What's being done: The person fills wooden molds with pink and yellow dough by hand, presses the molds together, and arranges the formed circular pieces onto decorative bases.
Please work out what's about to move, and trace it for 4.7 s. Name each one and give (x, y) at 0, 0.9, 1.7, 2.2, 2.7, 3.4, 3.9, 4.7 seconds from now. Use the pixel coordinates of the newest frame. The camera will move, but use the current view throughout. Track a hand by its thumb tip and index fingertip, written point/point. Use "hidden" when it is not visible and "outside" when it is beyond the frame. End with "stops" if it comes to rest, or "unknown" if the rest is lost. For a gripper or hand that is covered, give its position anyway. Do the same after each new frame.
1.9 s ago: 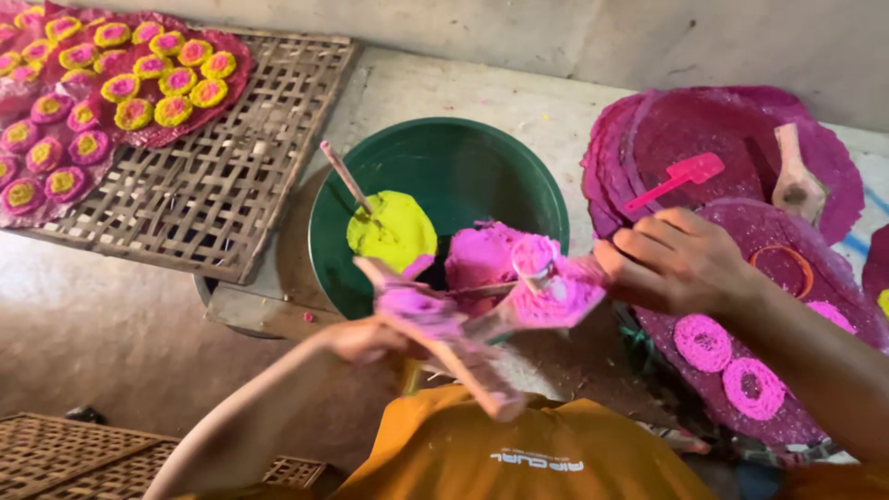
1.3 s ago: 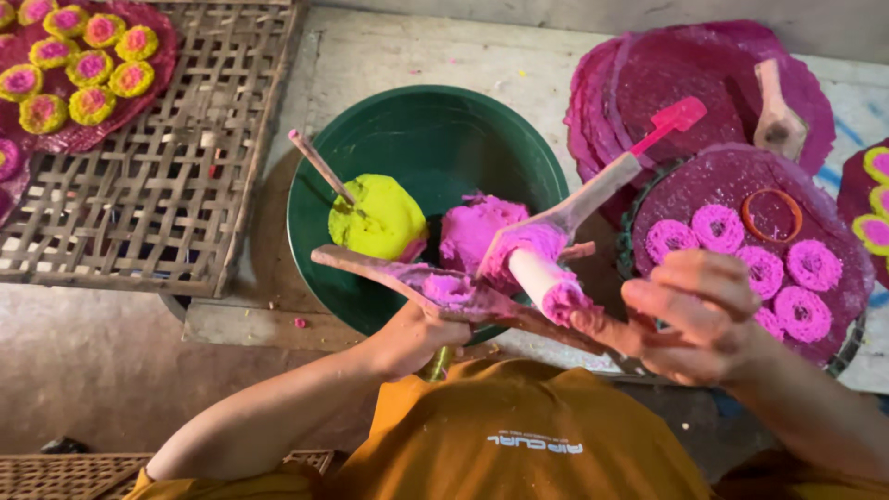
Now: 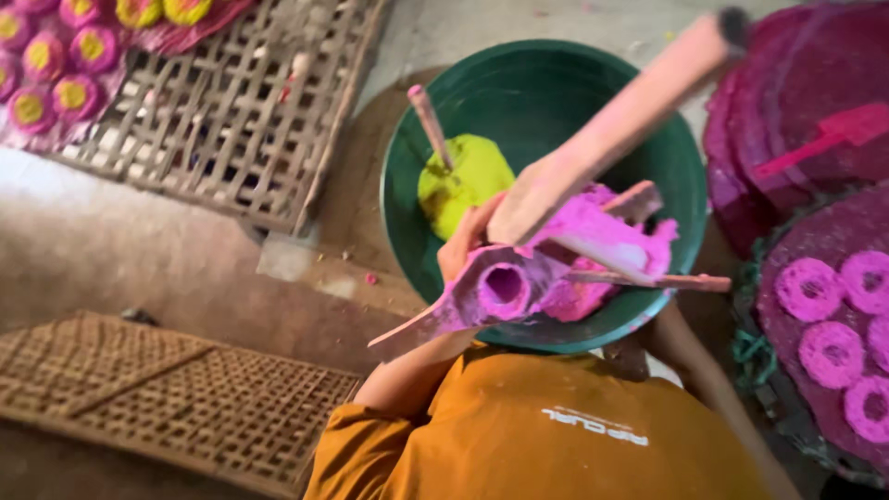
wooden dough mold with brass tube: (500, 289) (523, 297) (454, 246) (483, 252) (468, 221) (504, 252) (530, 259) (466, 220)
wooden plunger with white peg: (556, 194) (591, 207) (454, 138) (505, 153) (487, 118) (558, 197) (585, 213) (486, 114)
wooden spatula with pink dough: (646, 281) (646, 281) (602, 284) (583, 273) (606, 326) (683, 303) (726, 283) (544, 193)
left hand: (521, 244)/(502, 203) (544, 248)/(521, 200) (500, 225)/(477, 195) (510, 209)/(482, 174) (519, 210)/(478, 160) (524, 259)/(523, 218) (539, 276)/(543, 220) (499, 201)/(464, 143)
right hand: (629, 307)/(625, 286) (684, 394)/(673, 387) (611, 288)/(603, 267) (610, 279)/(594, 256) (666, 332)/(619, 313) (659, 330)/(605, 287) (631, 315)/(616, 287) (628, 279)/(613, 225)

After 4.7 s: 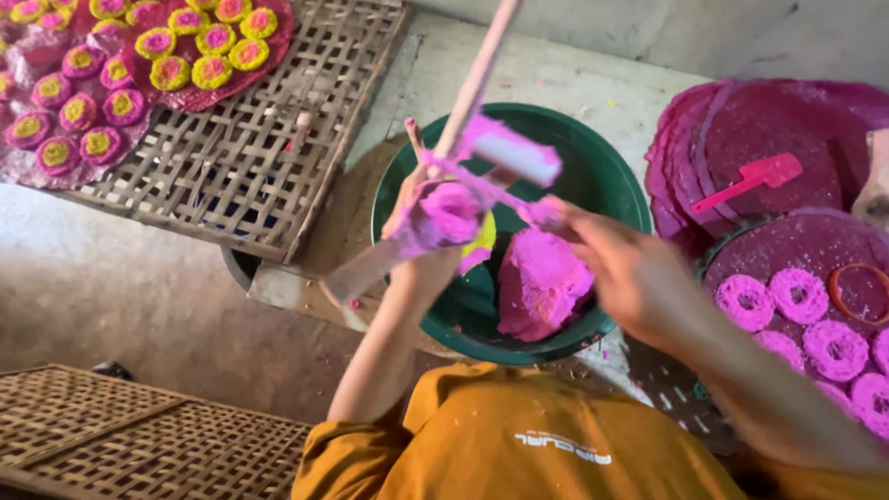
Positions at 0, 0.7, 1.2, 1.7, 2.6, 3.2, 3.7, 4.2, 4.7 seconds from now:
wooden dough mold with brass tube: (447, 215) (450, 170) (641, 296) (774, 430) outside outside outside outside (885, 318)
wooden plunger with white peg: (465, 128) (455, 93) (767, 242) outside outside outside outside outside outside
wooden spatula with pink dough: (514, 203) (533, 252) (527, 284) stops
orange plastic ring: (861, 294) (861, 294) (861, 294) (861, 294) (861, 294) (807, 289) (790, 290) (808, 294) (800, 286)
round tray with magenta mesh and pink dough rings: (806, 326) (806, 326) (806, 326) (806, 326) (734, 330) (838, 320) stops
left hand: (475, 200)/(447, 151) (467, 173)/(423, 117) (606, 330)/(633, 299) (750, 448)/(761, 406) (698, 231)/(703, 223) (784, 355)/(830, 317) (780, 327)/(826, 269) (841, 283)/(837, 223) (847, 208)/(880, 191)
right hand: (580, 261)/(566, 216) (564, 285)/(553, 254) (827, 252)/(807, 152) (869, 494)/outside outside outside outside outside outside

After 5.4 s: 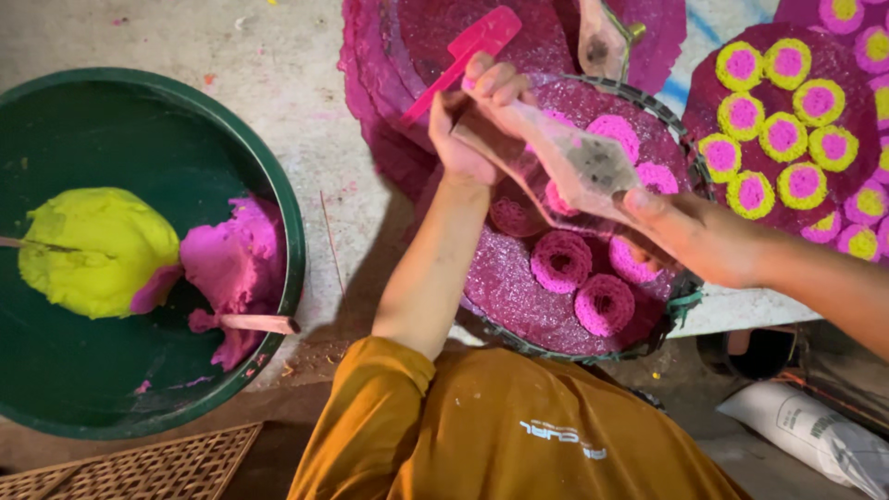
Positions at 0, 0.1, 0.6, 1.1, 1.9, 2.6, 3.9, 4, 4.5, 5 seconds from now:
wooden dough mold with brass tube: (553, 206) (558, 198) (539, 205) (603, 156) (743, 191) (545, 240) (538, 206) (528, 213) (549, 285) outside
wooden plunger with white peg: (590, 164) (596, 161) (573, 168) (668, 142) (842, 205) (582, 202) (570, 180) (558, 188) (614, 217) outside
orange plastic ring: (518, 208) (518, 208) (518, 208) (518, 208) (510, 250) stops
left hand: (456, 92)/(467, 85) (458, 76)/(475, 73) (429, 71)/(461, 80) (511, 104)/(528, 77) (523, 290)/(496, 199) (394, 112)/(445, 137) (426, 92)/(455, 121) (423, 83)/(451, 116) (585, 350)/(598, 238) outside/(580, 469)
right hand: (627, 194)/(641, 255) (632, 190)/(641, 240) (614, 201)/(622, 259) (717, 202)/(661, 213) (869, 299)/(746, 243) (624, 215)/(642, 272) (606, 206)/(602, 209) (595, 207)/(591, 214) (693, 327)/(692, 259) outside

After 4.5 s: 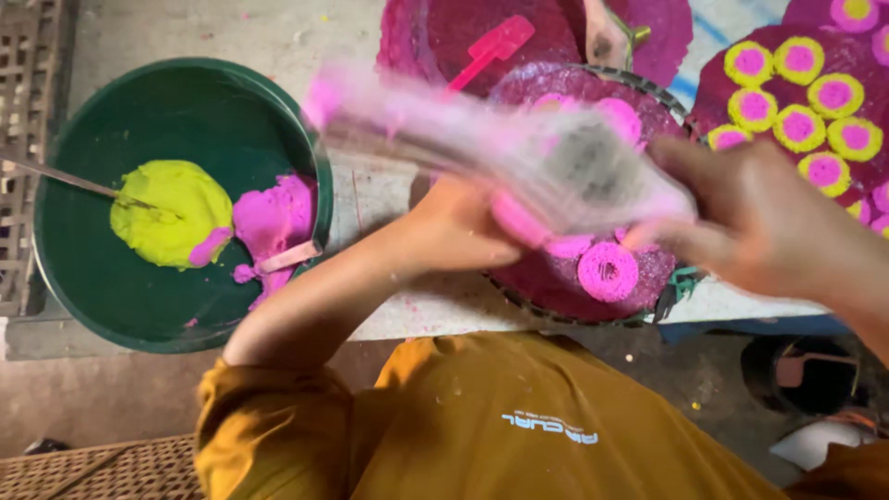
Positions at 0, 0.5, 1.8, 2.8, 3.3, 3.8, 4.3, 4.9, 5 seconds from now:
wooden dough mold with brass tube: (521, 215) (511, 435) (485, 283) (235, 378) (214, 379) (174, 329) (140, 368) (252, 277) (245, 281)
wooden plunger with white peg: (583, 169) (583, 444) (594, 249) (286, 272) (277, 293) (168, 214) (174, 268) (302, 162) (296, 172)
thin bamboo skewer: (357, 208) (357, 208) (357, 208) hidden hidden hidden (434, 232) (391, 211) (394, 209)
left hand: (538, 250)/(552, 164) (533, 399)/(546, 382) (492, 328)/(512, 317) (258, 327)/(227, 281) (239, 327)/(219, 273) (195, 287)/(169, 249) (152, 318)/(119, 287) (302, 304)/(314, 276) (293, 305)/(300, 274)
right hand: (647, 258)/(654, 209) (629, 464)/(618, 394) (616, 301)/(634, 326) (344, 260)/(331, 254) (341, 285)/(332, 277) (399, 248)/(403, 229) (431, 231)/(447, 201) (359, 243)/(377, 227) (374, 233)/(379, 222)

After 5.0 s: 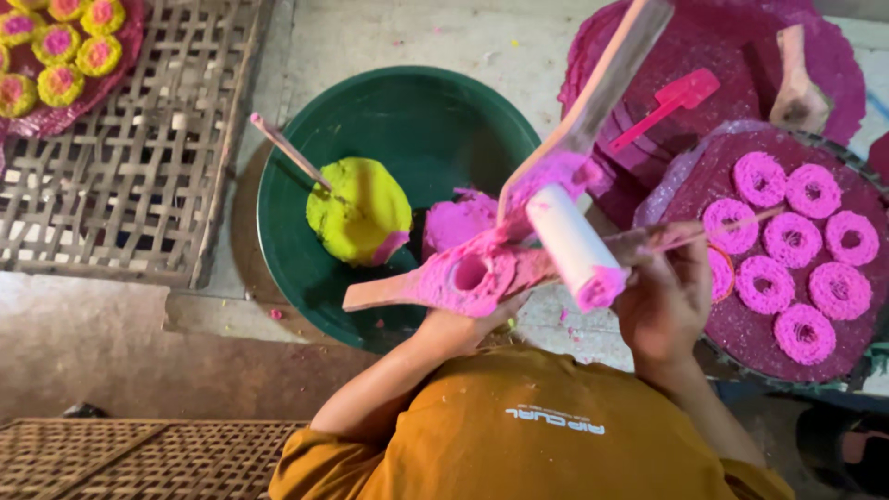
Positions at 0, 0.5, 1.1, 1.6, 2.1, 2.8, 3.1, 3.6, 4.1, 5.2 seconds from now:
wooden dough mold with brass tube: (469, 275) (412, 275) (406, 319) (408, 316) (408, 318) (359, 293) (324, 231) (422, 195) (427, 207) (412, 236)
wooden plunger with white peg: (549, 181) (460, 175) (444, 224) (442, 231) (449, 234) (372, 189) (319, 143) (442, 110) (439, 104) (400, 138)
orange plastic ring: (715, 274) (715, 274) (715, 274) (715, 274) (715, 274) (715, 274) (715, 274) (715, 274) (684, 255) (764, 247)
thin bamboo skewer: (715, 231) (593, 191) (506, 349) (406, 332) (402, 326) (512, 241) hidden hidden hidden hidden
left hand: (513, 305)/(528, 277) (460, 289)/(450, 263) (412, 281)/(386, 245) (416, 290)/(407, 270) (417, 286)/(407, 267) (390, 269)/(366, 234) (355, 254)/(373, 206) (444, 215)/(474, 175) (465, 235)/(474, 189) (448, 257)/(442, 208)
right hand: (663, 250)/(673, 240) (614, 273)/(599, 272) (579, 381)/(582, 356) (456, 350)/(435, 342) (444, 356)/(426, 344) (561, 312)/(552, 296) (620, 228)/(604, 203) (539, 305)/(501, 276) (642, 282)/(666, 260) (720, 265)/(815, 230)

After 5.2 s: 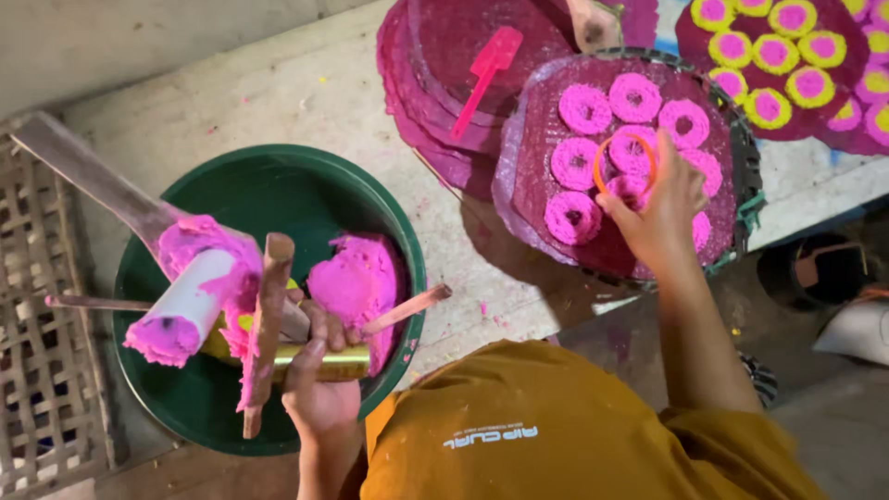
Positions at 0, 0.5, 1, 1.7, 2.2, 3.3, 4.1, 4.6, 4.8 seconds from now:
wooden dough mold with brass tube: (271, 347) (270, 361) (282, 341) (180, 425) (168, 445) (161, 447) (245, 351) (158, 321) (216, 303)
wooden plunger with white peg: (201, 257) (189, 280) (234, 222) (101, 338) (80, 377) (80, 372) (251, 261) (79, 237) (91, 208)
wooden spatula with pink dough: (400, 312) (400, 312) (400, 312) (344, 349) (345, 316) (361, 346) (395, 295) (334, 319) (309, 252)
pink dough ring: (572, 218) (569, 221) (583, 201) hidden hidden hidden hidden hidden hidden
left hand: (319, 350)/(295, 298) (318, 352)/(296, 315) (324, 318)/(314, 304) (219, 378)/(164, 374) (185, 405)/(129, 406) (187, 408)/(121, 409) (272, 349)/(245, 323) (194, 304)/(125, 277) (223, 290)/(166, 264)
right hand: (594, 209)/(651, 147) (573, 223)/(582, 211) (605, 207)/(601, 184) (352, 352)/(322, 339) (357, 323)/(345, 318) (372, 359)/(373, 348) (375, 349)/(338, 330) (360, 334)/(323, 305) (348, 291)/(315, 259)

